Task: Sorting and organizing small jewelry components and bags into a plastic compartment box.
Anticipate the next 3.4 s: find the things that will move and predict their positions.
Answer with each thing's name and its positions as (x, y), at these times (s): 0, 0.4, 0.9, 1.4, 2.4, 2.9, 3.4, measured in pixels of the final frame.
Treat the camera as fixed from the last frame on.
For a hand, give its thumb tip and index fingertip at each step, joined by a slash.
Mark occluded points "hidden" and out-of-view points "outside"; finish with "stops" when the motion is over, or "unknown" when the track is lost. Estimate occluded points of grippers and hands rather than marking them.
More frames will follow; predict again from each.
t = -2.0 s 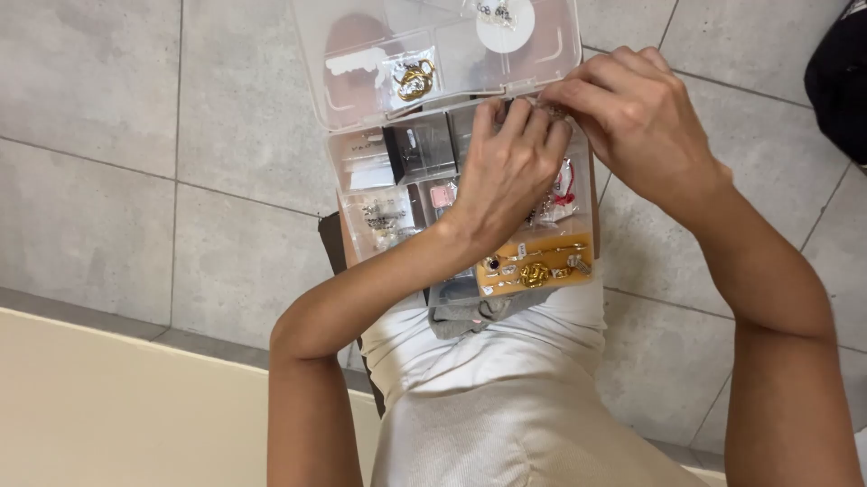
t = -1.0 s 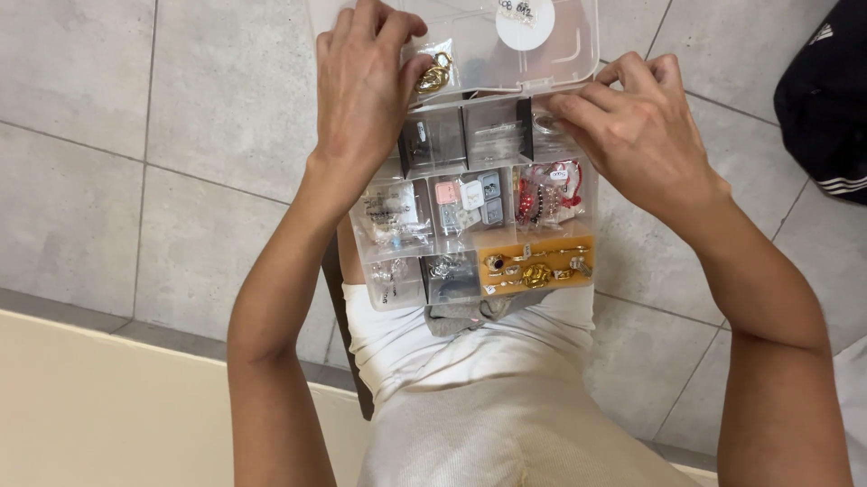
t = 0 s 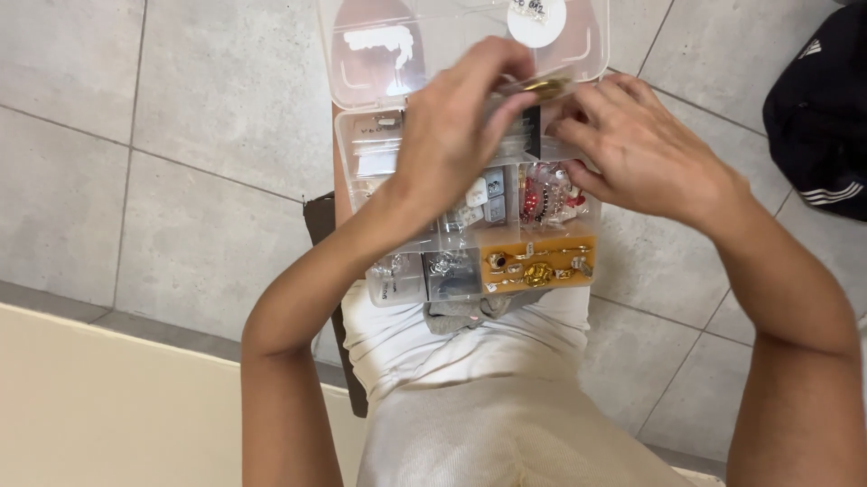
clear bag with gold jewelry: (542, 89) (592, 97) (552, 89) (600, 120) (568, 127) (559, 131) (559, 131)
left hand: (530, 95)/(528, 73) (558, 101)/(585, 84) (544, 91)/(545, 69) (597, 117)/(591, 106) (576, 117)/(562, 90) (410, 190)/(401, 176) (448, 216)/(441, 203)
right hand: (566, 169)/(558, 138) (569, 155)/(571, 130) (570, 115)/(587, 101) (593, 122)/(610, 105) (572, 138)/(582, 123) unknown

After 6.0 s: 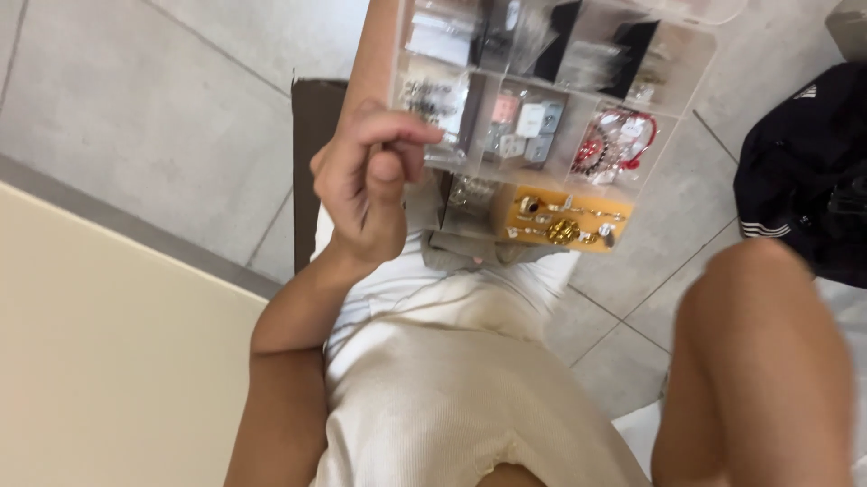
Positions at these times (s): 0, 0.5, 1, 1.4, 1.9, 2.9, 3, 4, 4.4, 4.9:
bunch of small clear jewelry bags: (522, 27) (509, 38) (499, 46) (535, 111) (552, 154) (499, 111) (494, 115) (397, 119) (351, 146) (427, 129)
clear bag labeled PSE004: hidden hidden hidden hidden hidden (600, 109) (610, 103) (530, 61) outside outside
left hand: (395, 156)/(435, 136) (491, 12)/(520, 46) (492, 9)/(462, 21) (507, 107)/(515, 77) (538, 188)/(535, 134) (506, 114)/(535, 80) (498, 116)/(535, 73) (422, 105)/(431, 97) (375, 136)/(381, 134) (455, 131)/(456, 124)

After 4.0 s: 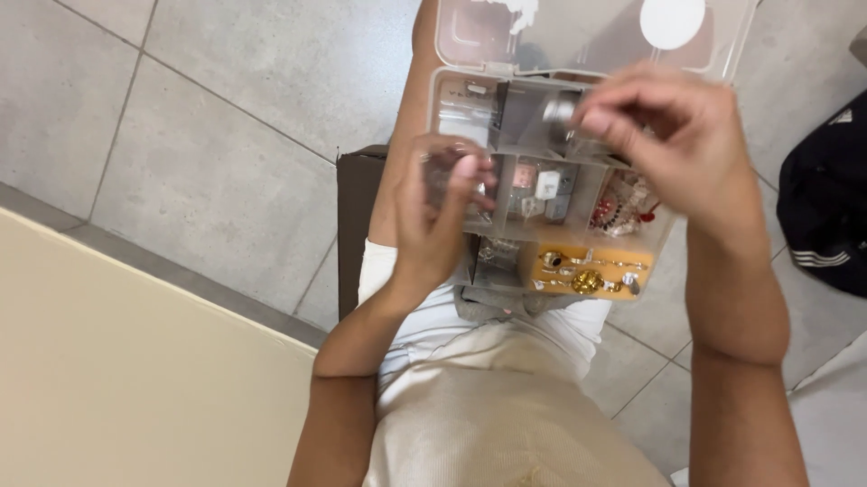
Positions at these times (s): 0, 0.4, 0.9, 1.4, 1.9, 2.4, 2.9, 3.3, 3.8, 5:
bunch of small clear jewelry bags: (450, 176) (405, 198) (475, 186) (510, 185) (531, 171) (437, 159) (510, 181) (530, 262) (513, 270) hidden
clear bag labeled PSE004: (562, 119) (488, 31) stops
clear bag labeled P1003: hidden hidden hidden (588, 184) (584, 184) (576, 40) (547, 43) stops
clear bag with handwritten price: hidden hidden hidden hidden hidden hidden hidden (603, 213) (615, 240) hidden
left hand: (471, 163)/(477, 155) (430, 191)/(434, 188) (502, 184)/(502, 177) (555, 182)/(543, 155) (593, 150)/(591, 144) (436, 160)/(475, 132) (510, 188)/(548, 172) (522, 221)/(560, 215) (555, 257)/(552, 229) (531, 222)/(531, 212)
right hand: (577, 120)/(574, 109) (503, 20)/(520, 8) (563, 140)/(566, 112) (612, 169)/(618, 147) (607, 154)/(626, 144) (597, 16)/(611, 8) (551, 113)/(547, 98) (637, 191)/(641, 180) (661, 230)/(639, 215) (611, 193)/(605, 205)

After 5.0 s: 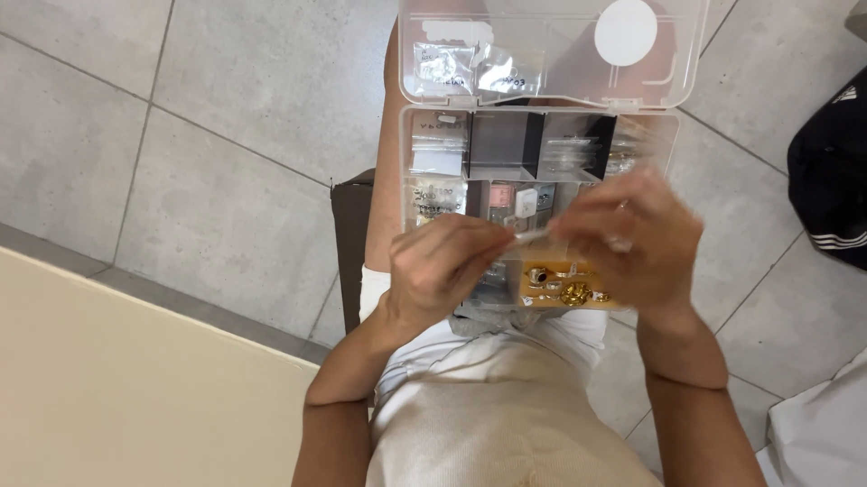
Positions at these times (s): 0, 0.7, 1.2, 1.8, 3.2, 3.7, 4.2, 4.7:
clear bag labeled P1004: (526, 239) (466, 218) (489, 223) (504, 141) (439, 8) stops
left hand: (503, 241)/(500, 233) (445, 220)/(469, 158) (466, 221)/(503, 141) (449, 159)/(407, 170) (351, 236)/(323, 238) (404, 263)/(391, 273) (322, 387)/(299, 399) outside
right hand: (577, 207)/(572, 220) (543, 165)/(549, 153) (509, 224)/(519, 211) (610, 166)/(567, 111) (721, 73)/(731, 112) (785, 192)/(761, 210) (725, 181)/(710, 214) (731, 221)/(704, 241)

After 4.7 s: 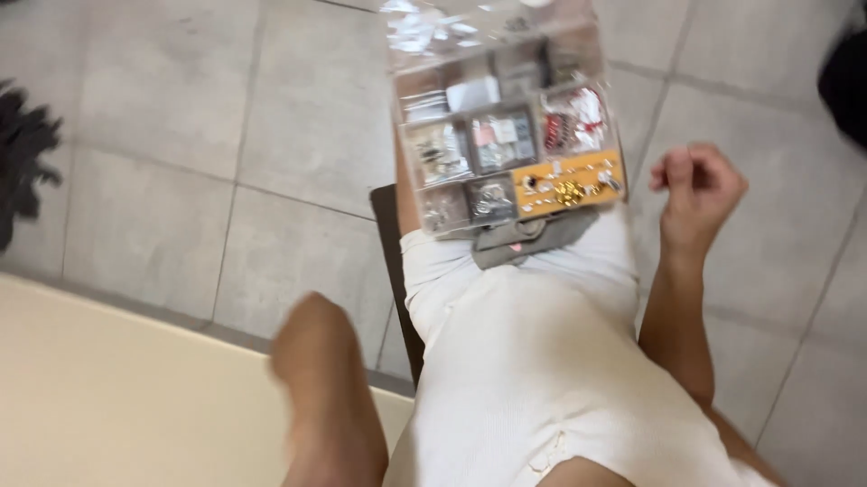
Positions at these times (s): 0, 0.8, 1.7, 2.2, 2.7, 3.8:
bunch of jewelry bags with white tags: (423, 95) (423, 95) (424, 124) (405, 117) (442, 136) (438, 71)
clear bag labeled AP004: hidden hidden hidden hidden (450, 137) (544, 62)
left hand: (408, 459)/(383, 470) (412, 151)/(424, 134) (425, 153)/(415, 146) (429, 130)/(453, 126) (473, 129)/(481, 141) (464, 118)/(470, 82)
right hand: (683, 144)/(671, 173) (672, 154)/(663, 174) (706, 157)/(690, 186) (635, 164)/(623, 184) (490, 136)/(503, 132) (562, 35)/(568, 36)

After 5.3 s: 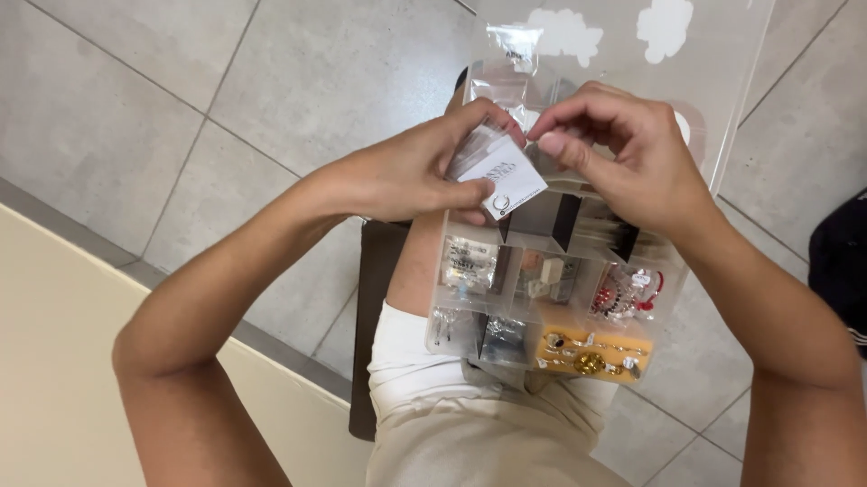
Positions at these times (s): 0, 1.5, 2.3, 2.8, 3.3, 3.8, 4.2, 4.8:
bunch of jewelry bags with white tags: (481, 160) (469, 177) (475, 175) (480, 181) (477, 180) (497, 190) (511, 189) (498, 187)
bagged white Moda Estilo card with ring: (504, 177) (563, 75) stops
clear bag with stud and short black code: hidden hidden (546, 178) (659, 168) (616, 94) (615, 99) stops
clear bag with handwritten price: hidden hidden hidden hidden hidden hidden (551, 208) (705, 83)
left hand: (496, 193)/(518, 147) (455, 174)/(491, 152) (504, 197)/(504, 167) (493, 185)/(500, 168) (485, 178)/(497, 168) (483, 194)/(514, 176) (528, 204)/(534, 180) (511, 200)/(522, 177)
right hand: (543, 139)/(536, 128) (587, 44)/(590, 45) (568, 177)/(572, 163) (718, 141)/(735, 126) (649, 63)/(661, 69) (630, 89)/(668, 93) (554, 184)/(559, 179) (734, 58)/(746, 69)

